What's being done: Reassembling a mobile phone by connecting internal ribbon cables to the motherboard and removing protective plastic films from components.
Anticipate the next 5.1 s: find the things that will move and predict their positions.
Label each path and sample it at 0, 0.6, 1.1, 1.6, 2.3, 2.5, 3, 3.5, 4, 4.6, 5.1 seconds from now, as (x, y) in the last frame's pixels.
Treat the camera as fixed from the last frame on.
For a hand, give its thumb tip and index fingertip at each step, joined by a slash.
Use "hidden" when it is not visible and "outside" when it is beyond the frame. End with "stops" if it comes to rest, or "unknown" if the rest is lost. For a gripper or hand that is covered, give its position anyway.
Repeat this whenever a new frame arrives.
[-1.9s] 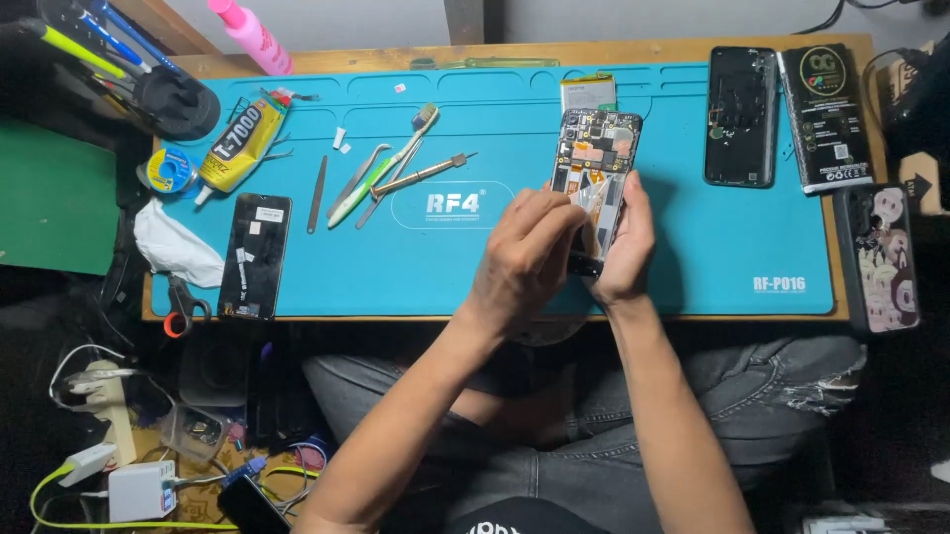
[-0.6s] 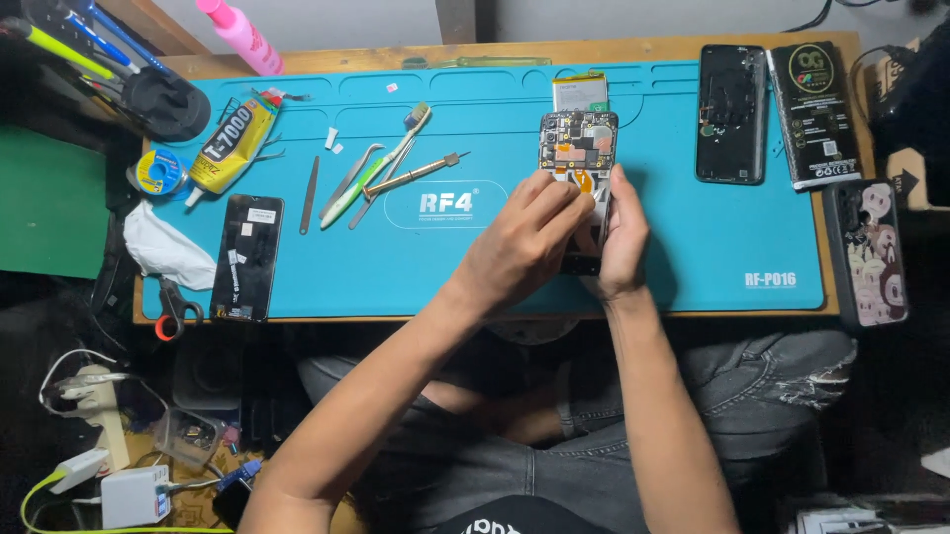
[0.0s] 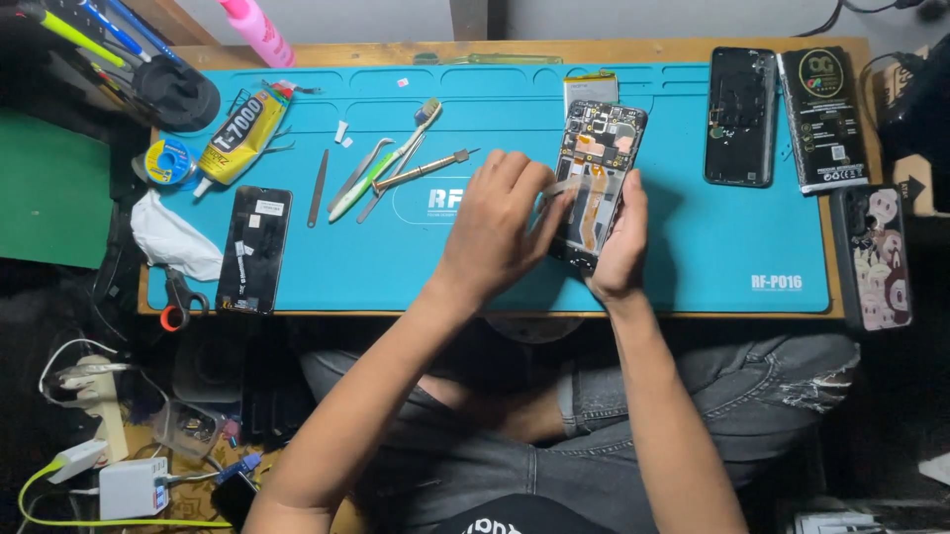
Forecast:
opened phone chassis: (595, 185) (591, 176) (598, 177) (602, 172) (597, 167) (597, 167) (585, 177) (578, 174) (584, 175) (594, 171) (594, 169)
clear plastic film: (585, 203) (590, 203) (578, 195) (587, 195) (587, 190) (588, 190) (575, 188) (578, 200) (579, 212) (575, 235) (571, 241)
left hand: (567, 192)/(551, 184) (579, 224)/(572, 233) (567, 210)/(550, 201) (545, 214)/(541, 213) (574, 231)/(564, 242) (563, 234)/(559, 248) (564, 180)/(541, 165) (580, 191)/(576, 183) (580, 217)/(592, 227) (577, 253)/(585, 254) (588, 264)/(593, 266)
right hand: (647, 162)/(589, 156) (630, 173)/(569, 156) (639, 152)/(590, 143) (655, 167)/(574, 153) (649, 160)/(559, 159) (653, 157)/(564, 158) (624, 176)/(573, 158) (612, 170)/(593, 154) (628, 166)/(574, 153) (652, 149)/(565, 159) (654, 149)/(571, 157)

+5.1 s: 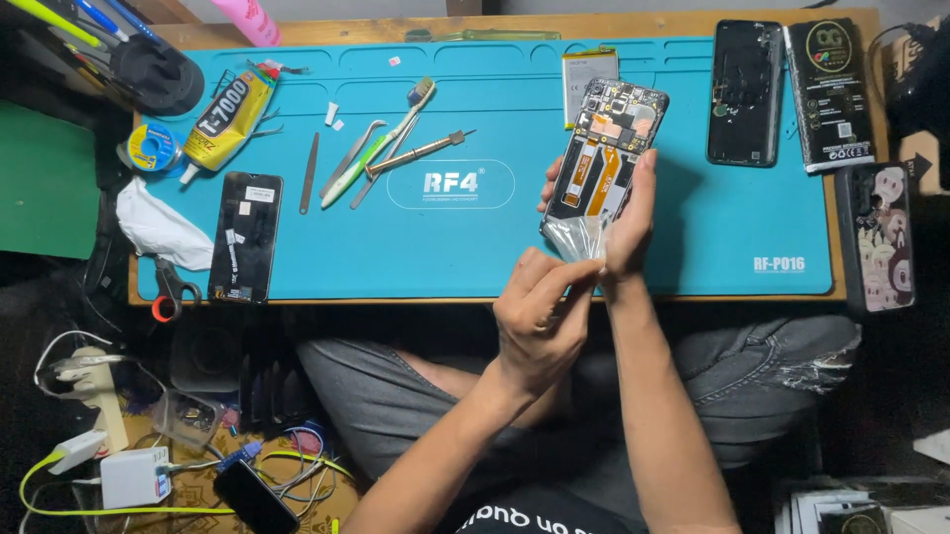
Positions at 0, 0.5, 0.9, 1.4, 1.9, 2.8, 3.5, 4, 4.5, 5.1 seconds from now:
opened phone chassis: (603, 166) (605, 167) (616, 171) (639, 186) (595, 189) (629, 172) (649, 174) (609, 195) (599, 202) (598, 197)
clear plastic film: (579, 240) (589, 261) (514, 252) (448, 229) (465, 217) (533, 331) hidden hidden hidden hidden
curved metal tweezers: (353, 154) (353, 154) (353, 154) (353, 154) (353, 154) (353, 154) (353, 154) (353, 154) (353, 154) (363, 133)
left hand: (596, 264)/(601, 266) (599, 288)/(606, 288) (504, 269)/(503, 264) (431, 227)/(430, 217) (435, 215)/(440, 204) (498, 327)/(499, 320) (516, 342)/(509, 355) (404, 165)/(400, 153) (353, 167)/(361, 156) (374, 144)/(367, 145)
right hand: (666, 146)/(579, 153) (670, 145)/(583, 153) (677, 155)/(589, 151) (704, 176)/(618, 163) (650, 173)/(562, 174) (683, 163)/(603, 150) (710, 160)/(622, 149) (668, 174)/(584, 171) (660, 186)/(582, 170) (656, 180)/(580, 166)

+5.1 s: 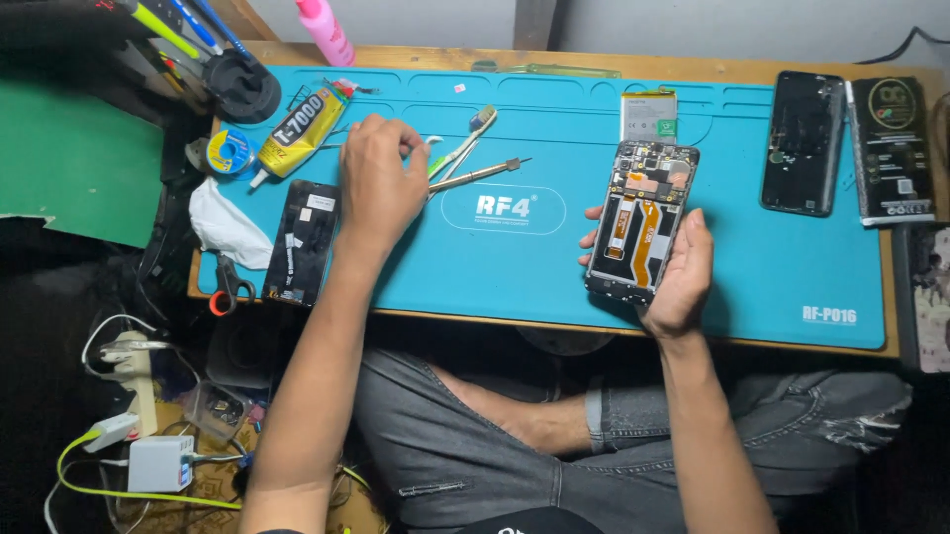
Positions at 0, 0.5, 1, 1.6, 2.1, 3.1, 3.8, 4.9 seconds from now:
opened phone chassis: (643, 221) (639, 204) (645, 178) (639, 166) (641, 163) (643, 163) (641, 162) (658, 178)
curved metal tweezers: (429, 142) (573, 209) (569, 242) (576, 243) (579, 244) (580, 244) (584, 238) (561, 237)
black adhesive strip: hidden hidden hidden hidden (607, 203) (607, 203) (604, 201) (617, 220)
left hand: (425, 152)/(419, 153) (576, 217)/(580, 213) (578, 239)/(581, 244) (585, 242)/(585, 246) (592, 242)/(587, 248) (592, 239)/(588, 247) (593, 233)/(589, 234) (573, 225)/(574, 233)
right hand: (703, 209)/(626, 190) (690, 195)/(643, 163) (603, 256)/(666, 151) (602, 245)/(667, 146) (603, 243)/(673, 144) (605, 237)/(671, 148) (603, 231)/(667, 148) (710, 189)/(635, 165)

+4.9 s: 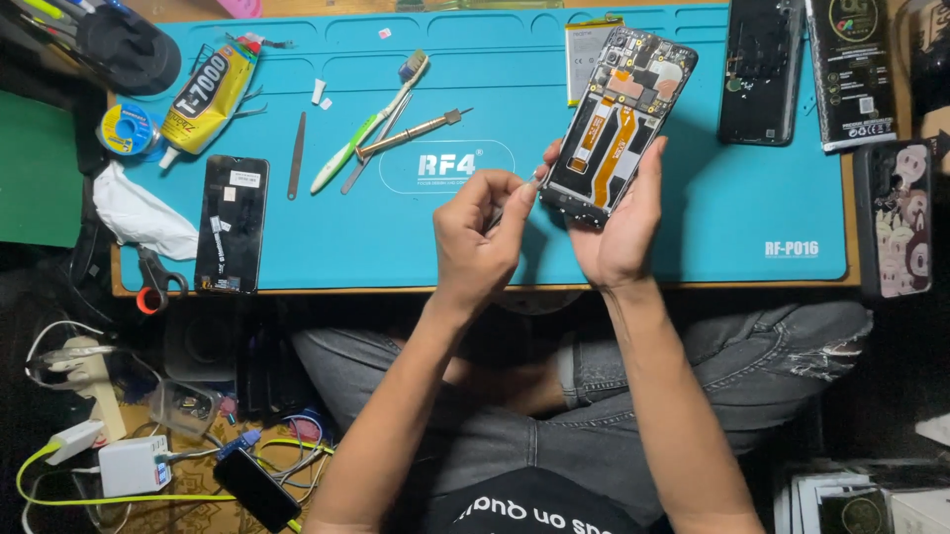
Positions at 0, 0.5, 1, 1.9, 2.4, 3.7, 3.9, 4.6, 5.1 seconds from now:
curved metal tweezers: (512, 205) (547, 226) (545, 224) (545, 225) (546, 221) (468, 190) stops
left hand: (527, 189)/(529, 198) (566, 220)/(558, 230) (566, 214)/(557, 225) (563, 212)/(554, 223) (566, 210)/(557, 221) (586, 207)/(577, 201) (579, 198)/(576, 202) (563, 177)/(563, 181) (564, 175)/(567, 179)
right hand: (674, 138)/(593, 114) (674, 136)/(593, 115) (668, 142)/(593, 113) (676, 142)/(601, 115) (669, 145)/(593, 121) (659, 149)/(592, 115) (657, 149)/(587, 111) (642, 146)/(589, 111) (651, 149)/(592, 111)

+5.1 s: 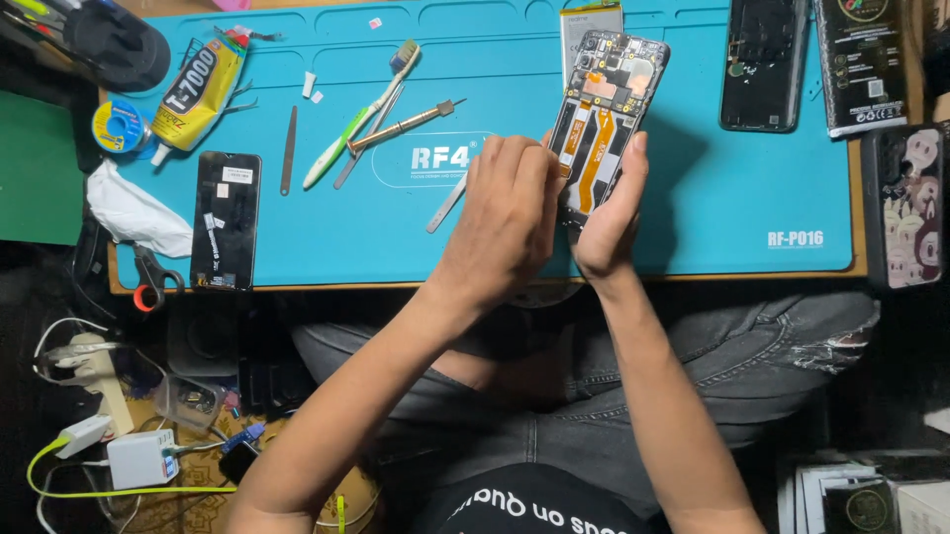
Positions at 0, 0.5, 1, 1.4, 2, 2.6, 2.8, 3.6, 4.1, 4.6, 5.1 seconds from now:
opened phone chassis: (603, 131) (598, 130) (591, 129) (594, 131) (593, 126) (589, 127) (585, 127) (584, 131) (581, 131) (578, 133) (576, 143)
left hand: (555, 172)/(557, 176) (552, 183)/(557, 182) (548, 184)/(548, 181) (558, 189)/(552, 186) (562, 179)/(558, 185) (551, 162)/(546, 172) (547, 157)/(543, 165) (543, 171)/(540, 172) (553, 196)/(546, 167) (539, 158)/(552, 146) (536, 183)/(556, 164)
right hand: (642, 145)/(583, 106) (642, 138)/(569, 115) (634, 140)/(568, 116) (639, 135)/(563, 110) (634, 115)/(591, 97) (634, 116)/(590, 100) (632, 132)/(578, 105) (636, 118)/(588, 101) (631, 121)/(582, 101) (628, 137)/(574, 112) (625, 145)/(573, 121)

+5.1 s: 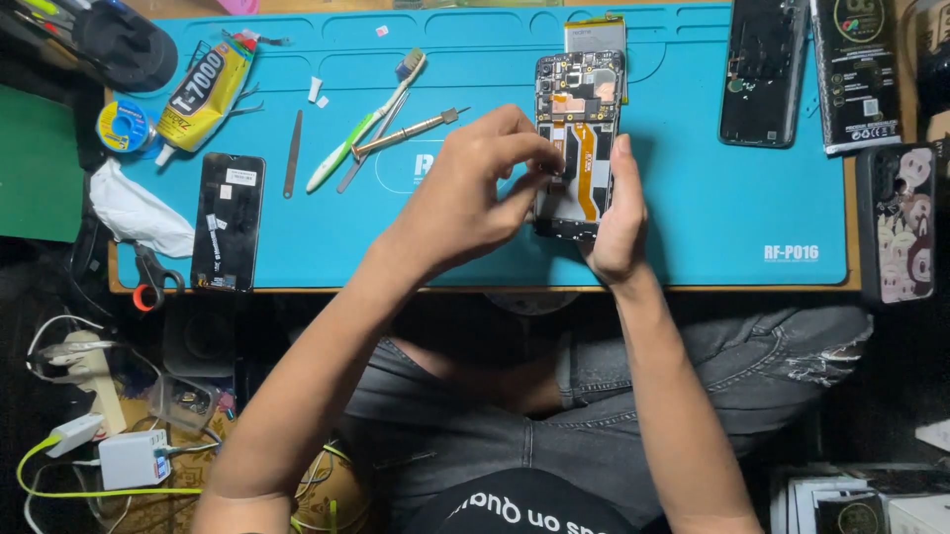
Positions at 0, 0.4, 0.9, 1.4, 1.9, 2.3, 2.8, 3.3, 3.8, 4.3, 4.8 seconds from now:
opened phone chassis: (576, 145) (580, 147) (574, 145) (572, 147) (588, 144) (586, 140) (567, 145) (566, 150) (565, 156) (582, 159) (616, 151)
black adhesive strip: (567, 166) (571, 165) (567, 157) (560, 146) (568, 166) (566, 160) (546, 141) (545, 131) (540, 118) (495, 50) (500, 228)
left hand: (536, 185)/(556, 165) (541, 182)/(564, 167) (553, 160)/(559, 158) (538, 133)/(539, 122) (549, 181)/(557, 148) (546, 158)/(546, 159) (523, 128)/(525, 119) (522, 109)/(524, 102) (516, 89)/(519, 86) (462, 21)/(458, 18) (489, 205)/(508, 202)
right hand: (625, 146)/(573, 125) (626, 145)/(563, 128) (623, 150)/(575, 125) (622, 151)/(573, 129) (634, 143)/(575, 118) (623, 138)/(599, 106) (618, 150)/(566, 128) (616, 155)/(563, 137) (610, 153)/(555, 141) (630, 156)/(552, 143) (668, 156)/(589, 134)

